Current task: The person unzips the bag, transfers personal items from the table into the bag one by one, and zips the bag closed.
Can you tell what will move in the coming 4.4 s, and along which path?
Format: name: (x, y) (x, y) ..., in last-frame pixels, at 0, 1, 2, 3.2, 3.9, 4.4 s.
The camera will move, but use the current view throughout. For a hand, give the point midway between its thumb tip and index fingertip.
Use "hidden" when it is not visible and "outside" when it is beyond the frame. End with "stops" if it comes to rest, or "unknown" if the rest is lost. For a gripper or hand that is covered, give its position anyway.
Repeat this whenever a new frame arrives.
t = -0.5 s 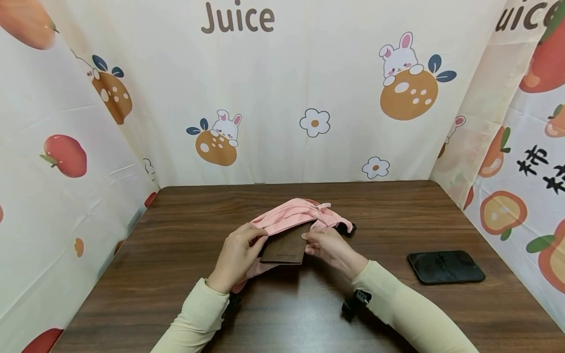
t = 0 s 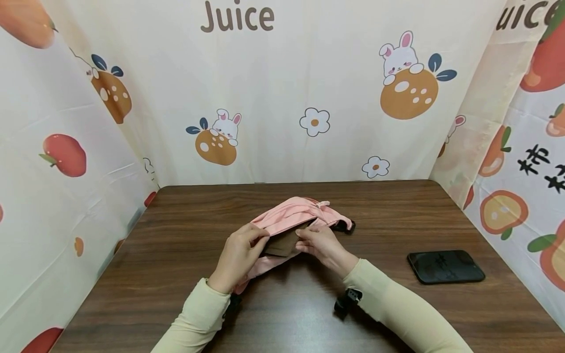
left hand: (269, 239) (270, 240) (271, 242) (256, 235) (248, 253) (248, 254)
right hand: (300, 235) (282, 230) (283, 239) (296, 235) (261, 263) (247, 278)

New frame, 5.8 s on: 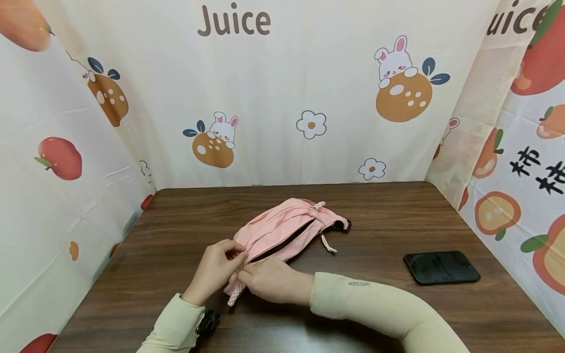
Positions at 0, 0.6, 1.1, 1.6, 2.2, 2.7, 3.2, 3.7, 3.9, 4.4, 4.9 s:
right hand: (245, 282) (252, 269) (265, 256) (272, 249) (289, 239) (305, 229) (319, 222) (331, 224) (334, 222) (348, 217) (347, 226)

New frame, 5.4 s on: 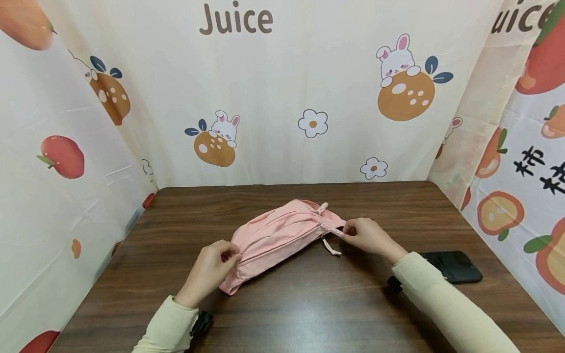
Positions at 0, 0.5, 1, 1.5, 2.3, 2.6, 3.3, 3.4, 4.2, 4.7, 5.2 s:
pink waist bag: (279, 238) (279, 238) (279, 238) (279, 238) (280, 238) (281, 239) (290, 237) (295, 234) (264, 225) stops
left hand: (239, 259) (240, 258) (241, 255) (244, 250) (286, 217) (303, 208) (327, 204) (328, 206) (327, 218) (325, 212) (322, 207)
right hand: (345, 239) (340, 244) (336, 231) (319, 222) stops

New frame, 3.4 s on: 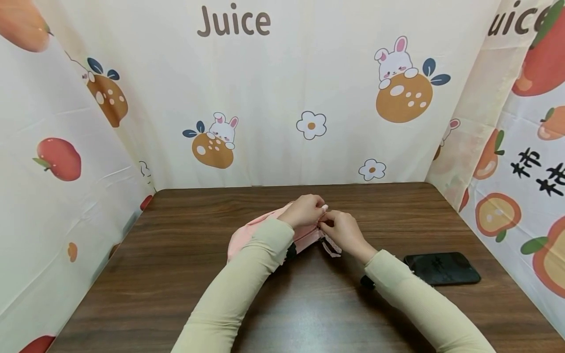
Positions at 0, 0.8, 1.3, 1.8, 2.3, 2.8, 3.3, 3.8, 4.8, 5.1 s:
pink waist bag: (294, 236) (262, 227) (263, 227) (262, 227) (260, 227) (286, 238) (279, 241) stops
left hand: (326, 207) (325, 219) (324, 214) (321, 209) (316, 210) (308, 208) (300, 205) (302, 207) (284, 210) (273, 213)

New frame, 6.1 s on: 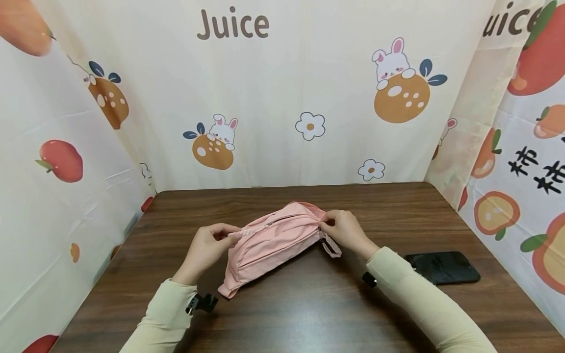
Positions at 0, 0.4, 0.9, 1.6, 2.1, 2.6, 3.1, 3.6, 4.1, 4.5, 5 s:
left hand: (240, 235) (229, 246) (218, 257) (204, 277) (199, 290) (208, 286) (217, 283) (231, 250) (250, 247) (252, 247) (255, 250)

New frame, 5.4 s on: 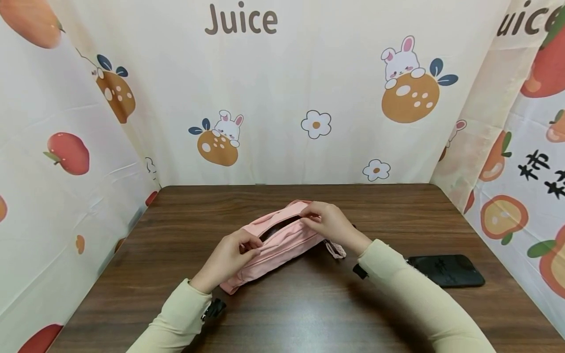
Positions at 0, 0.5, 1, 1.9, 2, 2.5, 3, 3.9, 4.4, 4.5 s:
left hand: (261, 251) (262, 252) (262, 244) (252, 231) stops
right hand: (302, 220) (298, 228) (301, 230) (307, 240) (307, 239) (308, 236) (313, 233) (395, 225) (435, 235) (441, 239)

